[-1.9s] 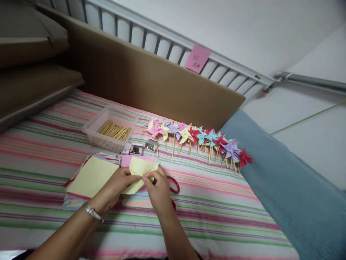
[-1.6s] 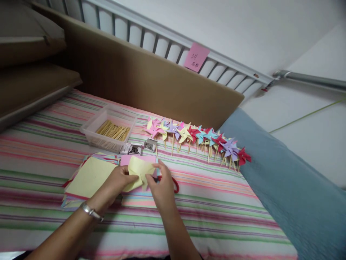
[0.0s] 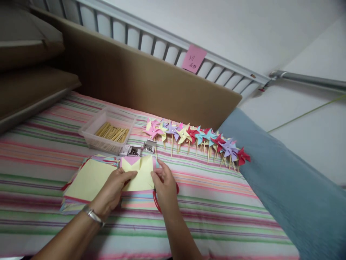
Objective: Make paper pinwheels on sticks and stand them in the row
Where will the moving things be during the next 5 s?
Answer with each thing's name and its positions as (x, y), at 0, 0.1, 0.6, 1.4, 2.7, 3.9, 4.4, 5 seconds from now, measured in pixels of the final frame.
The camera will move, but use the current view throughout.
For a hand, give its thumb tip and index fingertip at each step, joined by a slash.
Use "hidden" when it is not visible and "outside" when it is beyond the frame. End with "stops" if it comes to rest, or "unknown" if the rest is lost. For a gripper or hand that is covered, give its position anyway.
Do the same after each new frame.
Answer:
yellow paper pinwheel: (138, 174) (132, 169) (130, 168) (139, 179) (138, 179) (142, 189) (143, 196) (148, 184)
left hand: (141, 172)/(141, 174) (134, 167)/(134, 168) (131, 169)/(132, 168) (141, 177)/(133, 180) (141, 178)/(139, 177) (144, 190)/(145, 190) (146, 196)/(149, 194) (151, 186)/(152, 180)
right hand: (153, 172)/(155, 160) (152, 177)/(148, 166) (143, 182)/(137, 181) (144, 179)/(142, 181) (144, 180)/(143, 184) (149, 189)/(144, 171) (151, 195)/(141, 176) (151, 180)/(153, 165)

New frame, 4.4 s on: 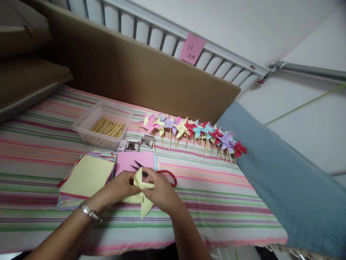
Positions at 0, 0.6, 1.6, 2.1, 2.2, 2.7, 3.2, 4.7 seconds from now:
yellow paper pinwheel: (141, 190) (145, 178) (139, 175) (125, 164) (125, 164) (126, 166) (134, 173) (137, 173)
left hand: (144, 190)/(146, 188) (149, 181)/(149, 174) (142, 173)/(141, 170) (127, 164)/(128, 163) (127, 164)/(129, 163) (128, 165)/(129, 164) (138, 173)/(140, 169) (141, 171)/(140, 172)
right hand: (148, 189)/(139, 171) (148, 175)/(151, 160) (143, 174)/(146, 160) (144, 181)/(134, 169) (142, 181)/(133, 171) (142, 177)/(135, 176) (140, 175)/(137, 176) (150, 167)/(156, 159)

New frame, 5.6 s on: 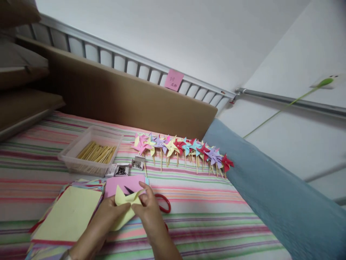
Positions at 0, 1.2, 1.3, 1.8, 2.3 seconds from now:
yellow paper pinwheel: (129, 204) (61, 168) (61, 167) (42, 167) (42, 168)
left hand: (132, 203)/(130, 199) (64, 170)/(60, 167) (63, 170)/(58, 168) (49, 170)/(39, 167) (48, 169)/(40, 167)
right hand: (133, 205)/(139, 183) (123, 170)/(122, 172) (123, 170)/(121, 171) (125, 169)/(123, 170) (122, 170)/(120, 170)

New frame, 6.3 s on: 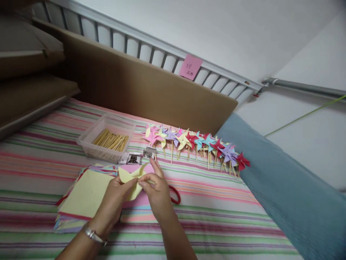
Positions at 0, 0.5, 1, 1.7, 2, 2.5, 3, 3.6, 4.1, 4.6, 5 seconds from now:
left hand: (141, 177)/(140, 172) (141, 178)/(141, 173) (140, 178)/(142, 172) (142, 179)/(143, 174) (143, 181)/(144, 177) (144, 181)/(145, 176) (143, 181)/(144, 176) (143, 181)/(145, 176) (145, 182)/(148, 178) stops
right hand: (142, 181)/(138, 182) (143, 181)/(140, 183) (142, 182)/(139, 185) (143, 182)/(143, 183) (143, 182)/(145, 184) stops

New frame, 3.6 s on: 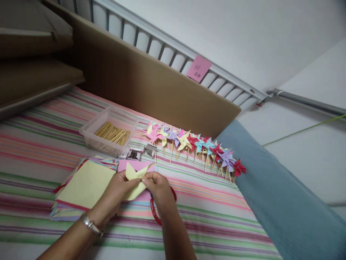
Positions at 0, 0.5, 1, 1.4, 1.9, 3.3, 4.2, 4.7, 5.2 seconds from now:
yellow paper pinwheel: (138, 179) (140, 180) (140, 180) (139, 181) (139, 179) (108, 172) (153, 184) (155, 189) (151, 189)
wooden stick: hidden hidden hidden hidden hidden hidden (162, 175) (157, 179) (153, 181)
left hand: (144, 178)/(145, 173) (146, 178)/(148, 174) (147, 179)/(149, 175) (146, 179)/(148, 175) (146, 178)/(149, 170) (107, 171)/(115, 163) (152, 181)/(153, 185) (151, 185)/(156, 185) (145, 182)/(151, 183)
right hand: (143, 179)/(144, 182) (145, 178)/(146, 181) (145, 179)/(146, 182) (144, 178)/(145, 182) (145, 180)/(146, 167) (100, 137)/(102, 136) (164, 176)/(162, 178) (161, 181)/(157, 183) (158, 183)/(152, 183)

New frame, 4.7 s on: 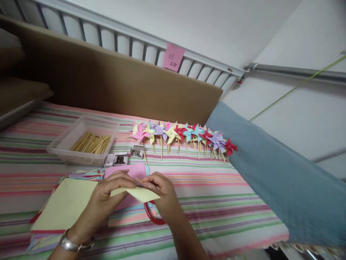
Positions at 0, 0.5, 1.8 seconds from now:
wooden stick: (140, 181) (136, 184) (133, 184)
right hand: (145, 182)/(140, 185) (141, 185)/(135, 187) (139, 186)/(132, 185)

